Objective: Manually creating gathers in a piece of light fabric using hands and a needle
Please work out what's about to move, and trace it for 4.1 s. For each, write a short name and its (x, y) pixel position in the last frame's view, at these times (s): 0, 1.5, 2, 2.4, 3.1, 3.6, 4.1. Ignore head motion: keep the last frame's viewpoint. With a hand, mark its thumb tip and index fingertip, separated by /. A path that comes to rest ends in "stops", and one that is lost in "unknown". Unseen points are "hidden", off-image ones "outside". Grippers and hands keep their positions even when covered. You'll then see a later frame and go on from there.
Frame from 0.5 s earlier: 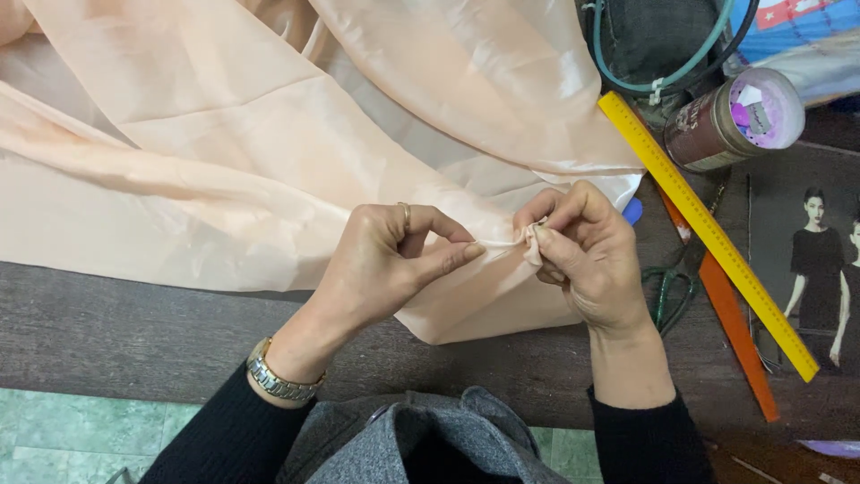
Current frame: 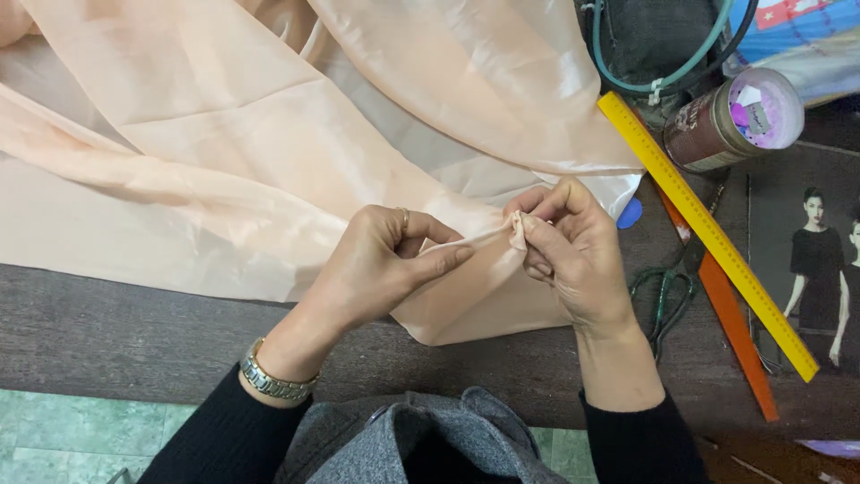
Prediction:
sewing needle with thread: (532, 222) (511, 225) (514, 233) (508, 236) (491, 235) (497, 235) (503, 238)
right hand: (520, 217)/(535, 217) (514, 228)/(526, 234) (520, 231)/(531, 235) (510, 235)/(524, 237) (490, 240)/(501, 248) (505, 236)/(521, 240) (503, 237)/(518, 237)

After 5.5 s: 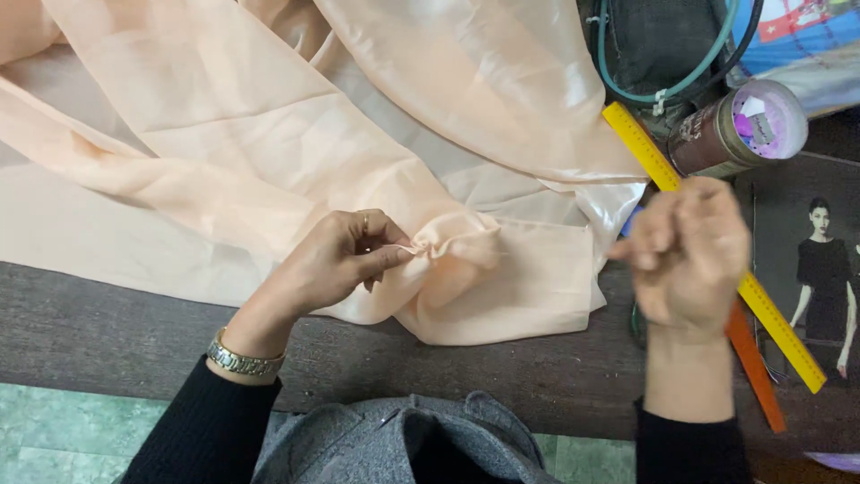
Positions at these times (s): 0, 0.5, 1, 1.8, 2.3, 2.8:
sewing needle with thread: (689, 196) (791, 214) (842, 213) (435, 215) (457, 221) (518, 209)
left hand: (410, 255)/(411, 258) (369, 236)/(360, 249) (362, 234)/(355, 245) (389, 240)/(377, 228) (432, 243)/(429, 240) (402, 235)/(417, 225)
right hand: (682, 208)/(686, 203) (792, 214)/(794, 217) (836, 215)/(829, 240) (442, 218)/(449, 208) (457, 226)/(459, 221) (516, 212)/(520, 215)

